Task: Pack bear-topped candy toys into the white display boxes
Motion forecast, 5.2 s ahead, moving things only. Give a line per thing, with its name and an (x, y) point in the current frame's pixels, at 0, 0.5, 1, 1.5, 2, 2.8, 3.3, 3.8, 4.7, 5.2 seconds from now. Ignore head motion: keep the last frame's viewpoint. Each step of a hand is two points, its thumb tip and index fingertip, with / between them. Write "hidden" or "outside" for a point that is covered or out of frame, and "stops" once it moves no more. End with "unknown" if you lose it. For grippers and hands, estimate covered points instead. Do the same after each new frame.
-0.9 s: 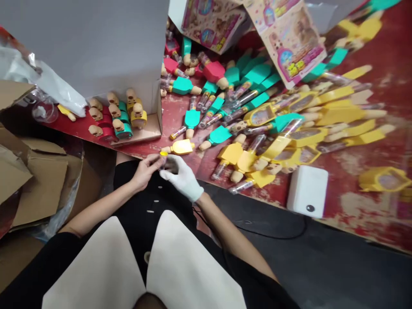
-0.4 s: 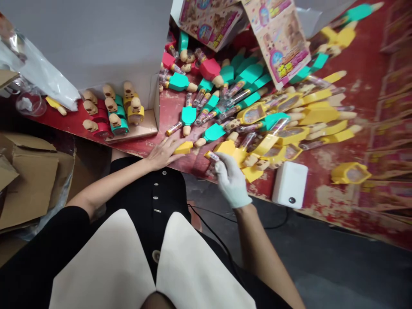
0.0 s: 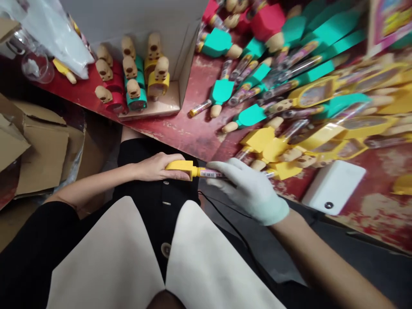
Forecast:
yellow bear-topped candy toy: (180, 167) (170, 194) (169, 176) (177, 180) (216, 131) (161, 90) (162, 85) stops
clear candy tube with yellow cap: (209, 173) (195, 202) (192, 181) (194, 186) hidden hidden hidden hidden hidden hidden
red bear-topped candy toy: (267, 21) (267, 21) (267, 21) (267, 21) (267, 21) (267, 21) (260, 18) (224, 64) (158, 59) (161, 45)
left hand: (191, 180)/(184, 171) (182, 213)/(170, 197) (180, 194)/(169, 181) (170, 185)/(170, 172) (163, 131)/(168, 113) (148, 90)/(159, 61) (159, 84)/(164, 38) (167, 95)/(170, 64) (150, 92)/(152, 77) (153, 90)/(154, 60)
right hand: (207, 179)/(205, 168) (193, 204)/(192, 199) (186, 188)/(191, 183) (187, 172)/(189, 193) (197, 146)/(203, 125) (157, 106)/(162, 88) (245, 33)/(282, 4) (204, 83)/(217, 81) (165, 80)/(170, 68) (192, 19)/(198, 10)

